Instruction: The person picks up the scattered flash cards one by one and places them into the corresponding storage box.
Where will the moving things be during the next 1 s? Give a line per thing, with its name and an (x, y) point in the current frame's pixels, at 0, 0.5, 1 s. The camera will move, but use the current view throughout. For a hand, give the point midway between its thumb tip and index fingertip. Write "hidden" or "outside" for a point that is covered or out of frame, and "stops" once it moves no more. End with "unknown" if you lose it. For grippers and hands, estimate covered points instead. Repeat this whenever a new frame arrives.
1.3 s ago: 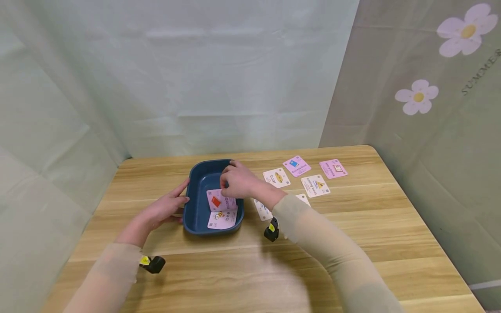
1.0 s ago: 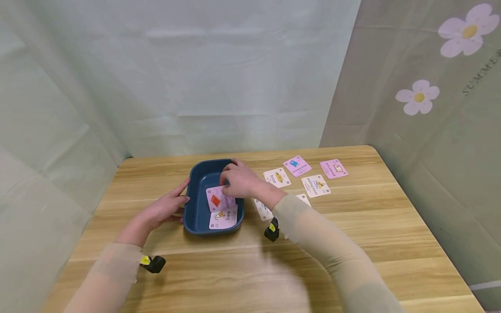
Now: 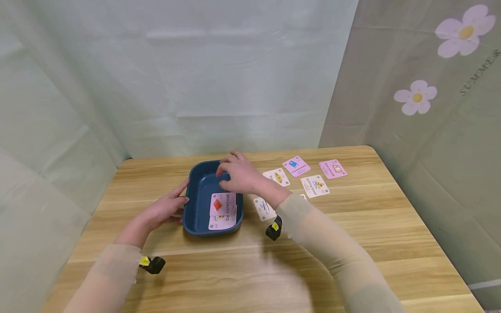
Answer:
right hand: (210, 181) (215, 172) (233, 165)

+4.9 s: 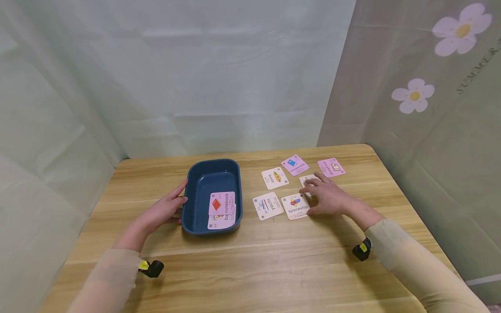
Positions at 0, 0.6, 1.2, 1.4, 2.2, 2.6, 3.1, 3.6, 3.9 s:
cream spaceship flash card: (296, 206) (297, 206) (298, 206) (298, 206) (298, 205) (297, 203) (298, 198) (298, 192) (296, 186)
right hand: (296, 204) (297, 204) (297, 200) (296, 199) (297, 199) (298, 197) (299, 192) (298, 186) (297, 181)

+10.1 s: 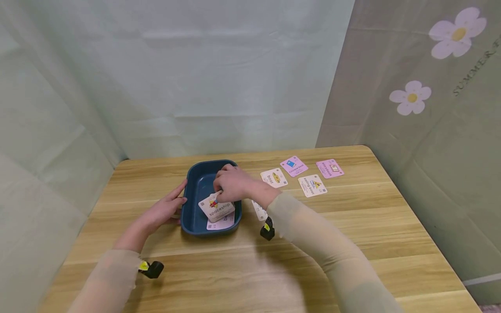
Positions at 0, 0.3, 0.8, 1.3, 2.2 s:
right hand: (210, 196) (209, 196) (207, 192) (209, 185) (227, 180)

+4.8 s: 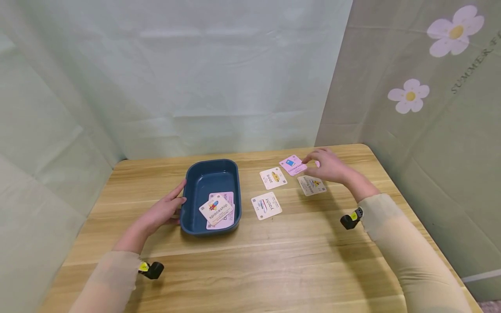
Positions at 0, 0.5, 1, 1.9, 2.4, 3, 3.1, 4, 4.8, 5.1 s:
right hand: (296, 168) (303, 171) (305, 173) (307, 179) stops

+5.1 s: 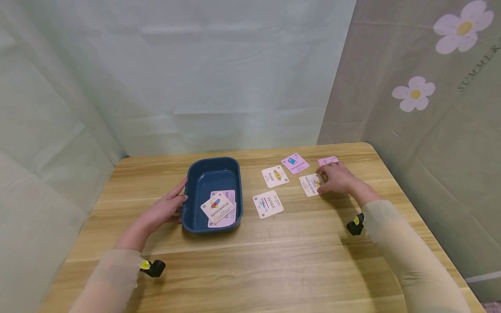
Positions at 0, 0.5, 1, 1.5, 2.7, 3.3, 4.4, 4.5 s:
cream sailing boat flash card: (312, 184) (313, 185) (314, 184) (314, 184) (316, 183) (315, 182) (315, 175) (315, 174)
right hand: (309, 181) (310, 183) (312, 182) (311, 179) (316, 178) (317, 178) (318, 172) (318, 171)

